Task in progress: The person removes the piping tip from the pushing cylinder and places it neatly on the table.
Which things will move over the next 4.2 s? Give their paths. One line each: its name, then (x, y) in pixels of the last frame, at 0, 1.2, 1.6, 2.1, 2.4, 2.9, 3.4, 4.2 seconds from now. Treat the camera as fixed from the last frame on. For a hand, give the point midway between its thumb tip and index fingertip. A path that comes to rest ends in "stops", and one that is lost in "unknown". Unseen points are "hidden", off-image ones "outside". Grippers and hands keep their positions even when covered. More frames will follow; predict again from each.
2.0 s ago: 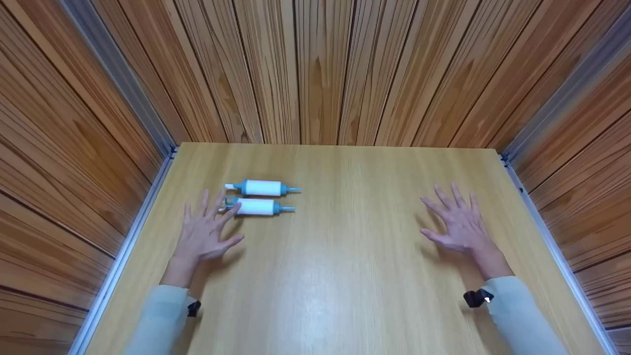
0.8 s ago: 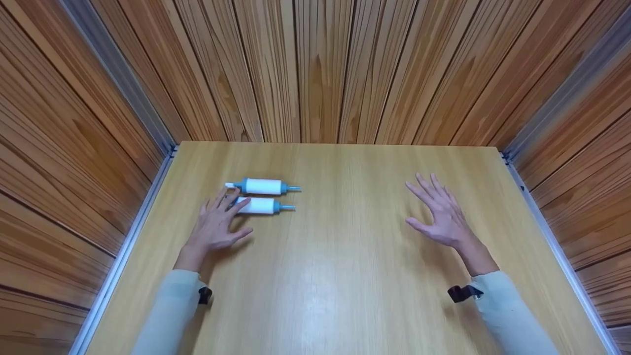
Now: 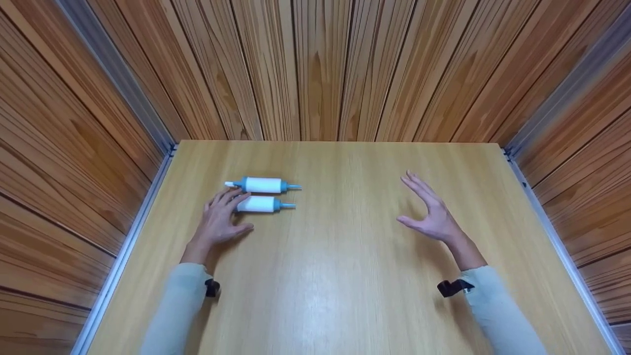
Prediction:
white piping cylinder with plunger: (256, 204) (256, 204) (254, 204) (255, 201) (262, 200) (271, 198) (281, 195) (296, 190)
blue piping tip: (282, 205) (282, 206) (281, 203) (282, 200) (288, 199) (298, 197) (309, 195) (326, 190)
left hand: (256, 210) (252, 205) (250, 205) (250, 203) (256, 203) (264, 199) (275, 197) (291, 193)
right hand: (405, 199) (412, 201) (412, 198) (411, 194) (406, 195) (398, 195) (383, 198) (369, 195)

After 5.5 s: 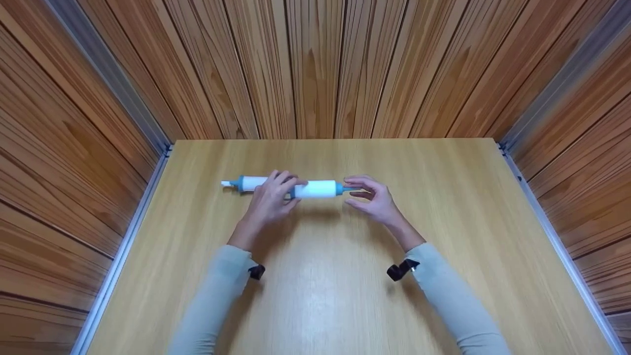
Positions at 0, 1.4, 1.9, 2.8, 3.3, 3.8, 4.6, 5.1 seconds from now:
white piping cylinder with plunger: (314, 189) (322, 194) (321, 197) (329, 198) stops
blue piping tip: (345, 188) (353, 193) (352, 195) (361, 198) stops
left hand: (309, 192) (316, 198) (315, 201) (322, 202) stops

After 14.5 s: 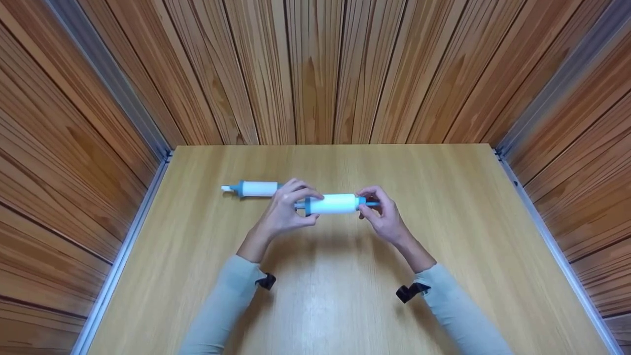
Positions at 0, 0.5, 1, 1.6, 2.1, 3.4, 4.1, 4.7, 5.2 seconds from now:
white piping cylinder with plunger: (332, 203) (332, 203) (333, 203) (332, 204) (329, 204) (321, 202) (313, 207) (309, 213) (306, 216)
left hand: (326, 208) (325, 207) (326, 207) (326, 208) (323, 208) (314, 206) (307, 211) (303, 217) (301, 219)
right hand: (363, 201) (363, 203) (365, 204) (364, 204) (368, 203) (377, 204) stops

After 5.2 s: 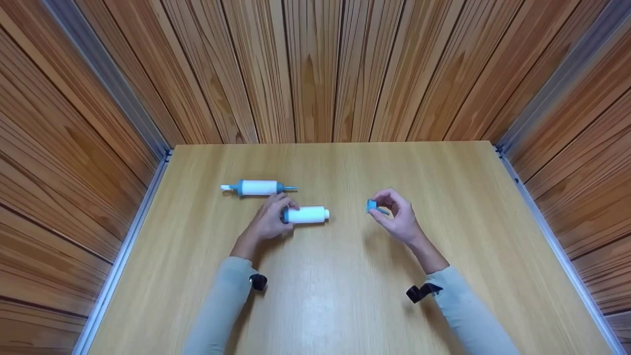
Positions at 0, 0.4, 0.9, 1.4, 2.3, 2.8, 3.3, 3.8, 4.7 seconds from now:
blue piping tip: (376, 207) (375, 207) (375, 206) (375, 208) (371, 201) (366, 200) (358, 201) (352, 202) (344, 202)
left hand: (301, 218) (300, 217) (301, 218) (303, 218) (303, 204) (314, 200) (327, 201) (334, 202) (341, 203)
right hand: (377, 207) (377, 207) (376, 207) (375, 207) (372, 202) (368, 201) (359, 202) (351, 202) (345, 202)

